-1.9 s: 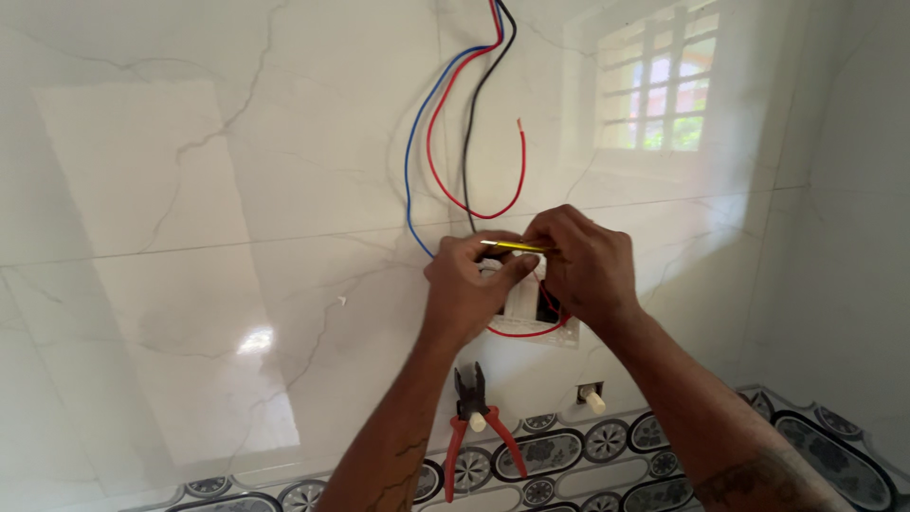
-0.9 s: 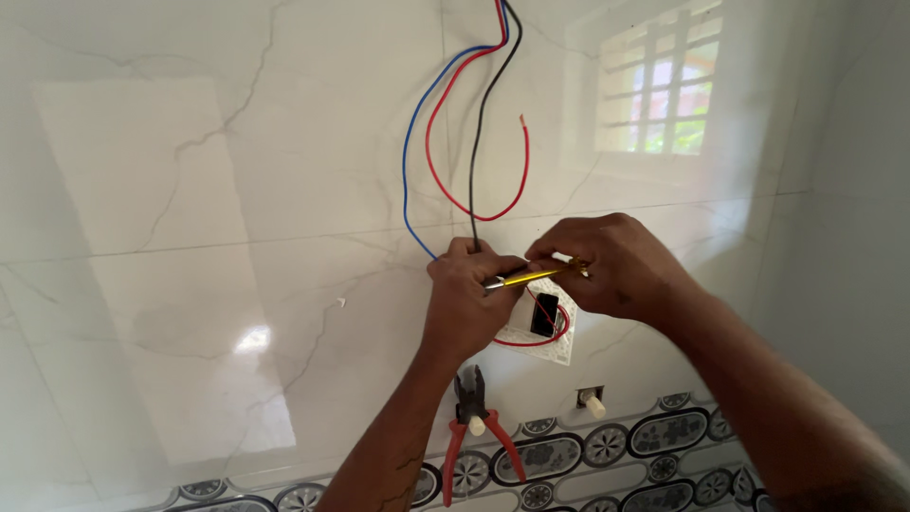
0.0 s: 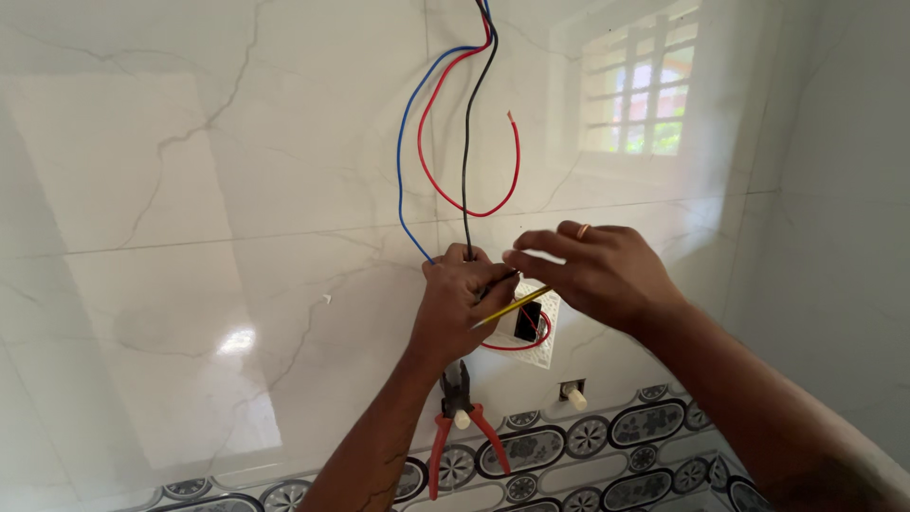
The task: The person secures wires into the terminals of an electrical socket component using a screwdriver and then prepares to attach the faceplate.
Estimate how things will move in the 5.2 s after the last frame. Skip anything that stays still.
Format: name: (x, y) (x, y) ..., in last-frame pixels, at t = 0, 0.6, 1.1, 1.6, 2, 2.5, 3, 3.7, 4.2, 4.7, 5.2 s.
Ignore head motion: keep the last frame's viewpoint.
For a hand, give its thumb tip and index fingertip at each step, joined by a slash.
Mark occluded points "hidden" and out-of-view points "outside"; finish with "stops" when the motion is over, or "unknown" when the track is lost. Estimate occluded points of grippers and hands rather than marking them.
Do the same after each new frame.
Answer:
yellow screwdriver: (523, 302) (556, 232) (528, 238) (563, 250) (543, 336) (552, 292) (566, 256) (550, 284) (550, 277) (524, 294) (560, 261)
white socket and switch plate: (520, 326) (508, 347) (516, 352) (489, 369) stops
black wire: (466, 145) (467, 147) (467, 147) (467, 149) (467, 152) (466, 151) (467, 152) (466, 163) stops
left hand: (515, 287)/(516, 278) (525, 293)/(523, 287) (530, 296)/(524, 284) (525, 291)/(527, 285) (512, 297)/(522, 289) (508, 298)/(513, 291) (500, 298)/(513, 290) (499, 301)/(510, 294) stops
right hand: (537, 269)/(512, 254) (532, 271)/(538, 296) (534, 265)/(560, 286) (544, 270)/(546, 281) (539, 297)/(536, 287) (542, 307)/(548, 271) (530, 286)/(533, 300) (527, 287)/(542, 297) (538, 296)/(543, 297) (524, 296)/(533, 286) (526, 291)/(520, 300)

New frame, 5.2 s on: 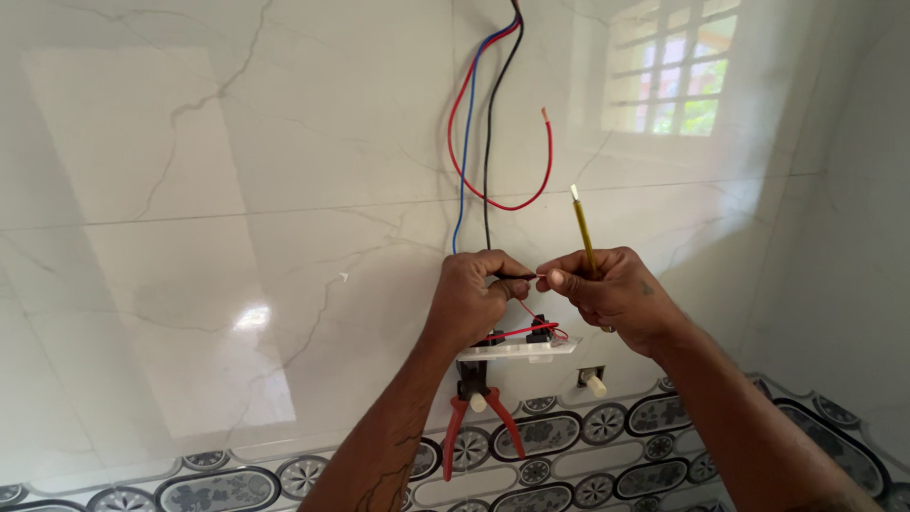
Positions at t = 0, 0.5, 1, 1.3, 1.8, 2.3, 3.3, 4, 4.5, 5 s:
yellow screwdriver: (586, 242) (573, 235) (582, 233) (559, 233) (574, 232) (617, 265) (590, 316) (610, 283) (547, 250) (602, 224)
white socket and switch plate: (515, 344) (515, 344) (515, 344) (515, 344) (515, 344) (505, 341) (499, 312) (499, 317) (497, 313) (491, 310)
black wire: (488, 139) (488, 135) (486, 137) (484, 137) (481, 143) (510, 157) (510, 157) (510, 157) (522, 143) (599, 150)
left hand: (520, 285)/(528, 280) (518, 285)/(524, 280) (515, 282)/(525, 275) (530, 280)/(530, 269) (442, 389)/(458, 385) (429, 295)/(508, 292) (491, 268)/(493, 228) (494, 272)/(501, 235) (478, 269)/(498, 242) (481, 255)/(500, 235)
right hand: (549, 273)/(541, 282) (540, 271)/(536, 270) (548, 259)/(541, 280) (539, 257)/(541, 268) (533, 241)/(538, 261) (570, 274)/(563, 302) (619, 320)/(616, 316) (599, 331)/(612, 331) (523, 257)/(512, 273) (559, 280)/(580, 283)

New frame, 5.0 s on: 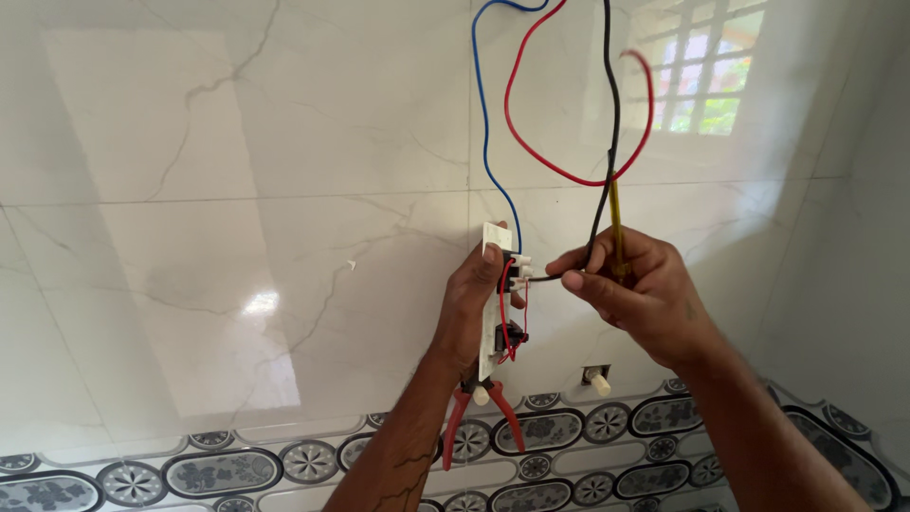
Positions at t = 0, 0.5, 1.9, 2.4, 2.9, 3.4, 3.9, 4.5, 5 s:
yellow screwdriver: (616, 220) (565, 225) (509, 225) (500, 220) (556, 212) (632, 216) (626, 194) (583, 159) (539, 142)
white socket and switch plate: (498, 302) (502, 306) (509, 295) (502, 291) (513, 279) (504, 262) (500, 250) (493, 236) (477, 222)
black wire: (616, 142) (544, 131) (475, 141) (515, 133) (504, 111) (522, 60) (526, 36) outside outside
left hand: (491, 247)/(511, 228) (498, 245)/(527, 249) (474, 214)/(540, 241) (450, 225)/(520, 233) (464, 230)/(492, 200) (457, 208)/(477, 173) (455, 192)/(476, 162) (447, 171)/(471, 146) (430, 162)/(462, 137)
right hand: (569, 275)/(590, 279) (526, 272)/(537, 266) (493, 258)/(511, 250) (485, 253)/(495, 240) (536, 263)/(546, 252) (628, 225)/(646, 209) (615, 205)/(640, 188) (578, 175)/(631, 159) (512, 174)/(532, 120)

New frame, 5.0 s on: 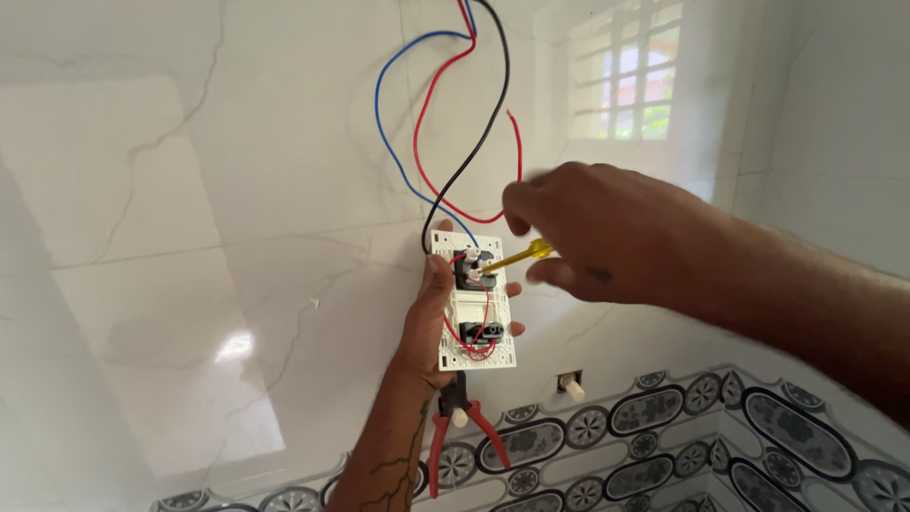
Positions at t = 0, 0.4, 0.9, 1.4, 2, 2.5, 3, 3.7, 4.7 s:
yellow screwdriver: (523, 255) (469, 220) (362, 250) (343, 222) (368, 235) (400, 250) (412, 251) (446, 268) (457, 260)
white socket and switch plate: (473, 302) (440, 276) (364, 278) (355, 262) (369, 264) (388, 277) (399, 277) (412, 286) (399, 273)
black wire: (486, 132) (420, 84) (311, 163) (304, 156) (410, 163) stops
left hand: (431, 261)/(450, 223) (394, 233)/(421, 202) (324, 248)/(357, 222) (318, 235)/(352, 213) (330, 235)/(372, 216) (346, 243)/(404, 241) (358, 242)/(401, 229) (376, 247)/(424, 252) (375, 235)/(415, 243)
right hand: (505, 283)/(515, 235) (485, 234)/(490, 213) (390, 250)/(423, 239) (328, 244)/(331, 210) (392, 239)/(403, 229) (435, 248)/(453, 241) (434, 250)/(439, 240) (473, 281)/(477, 254) (470, 270)/(489, 279)

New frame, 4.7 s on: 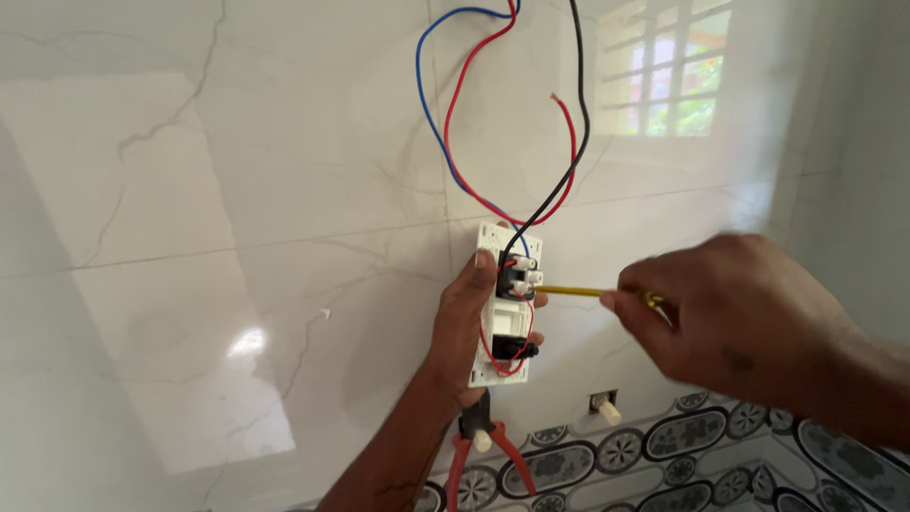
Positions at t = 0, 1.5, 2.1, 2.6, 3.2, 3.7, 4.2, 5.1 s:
yellow screwdriver: (594, 293) (586, 286) (584, 307) (594, 307) (685, 170) (551, 170) (549, 173) (531, 189)
white socket and switch plate: (505, 306) (540, 318) (527, 293) (524, 303) (529, 339) (569, 378) (572, 444) (572, 444)
thick red wire: (464, 185) (464, 185) (464, 185) (464, 185) (464, 185) (440, 179) (433, 183) (417, 211)
left hand: (479, 256)/(520, 264) (479, 254)/(519, 254) (481, 263)/(525, 276) (479, 264)/(528, 277) (495, 268)/(527, 270) (525, 301)/(540, 292) (491, 288)/(456, 254) (485, 321)/(466, 284)
right hand: (620, 309)/(642, 321) (644, 297)/(603, 273) (633, 336)/(629, 312) (631, 341)/(650, 307) (690, 207)/(710, 180) (514, 213)/(513, 205) (505, 205)/(510, 218) (516, 221)/(525, 221)

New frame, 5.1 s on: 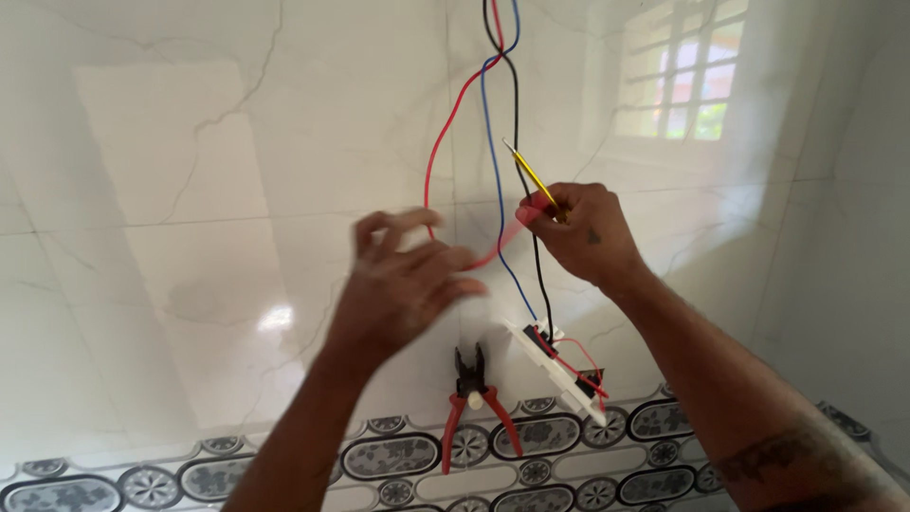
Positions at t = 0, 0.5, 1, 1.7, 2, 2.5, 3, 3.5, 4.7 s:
yellow screwdriver: (537, 182) (583, 253) (583, 312) (586, 296) (542, 365) (568, 332) (609, 307) (552, 380) (628, 322)
thick red wire: (428, 192) (457, 192) (449, 201) (445, 201) (443, 200) (441, 200) (455, 200) stops
left hand: (482, 290)/(468, 258) (511, 290)/(514, 279) (533, 315)/(536, 304) (498, 318)/(517, 312) (496, 313)/(520, 308) (500, 314)/(517, 310) (522, 319)/(529, 317) (539, 319)/(538, 317) (530, 324)/(543, 324)
right hand: (522, 210)/(531, 211) (543, 267)/(556, 236) (550, 314)/(559, 300) (547, 315)/(546, 330) (540, 331)/(544, 313) (551, 333)/(557, 301) (551, 329)/(547, 330) (564, 334)/(567, 325) (573, 343)/(573, 344)

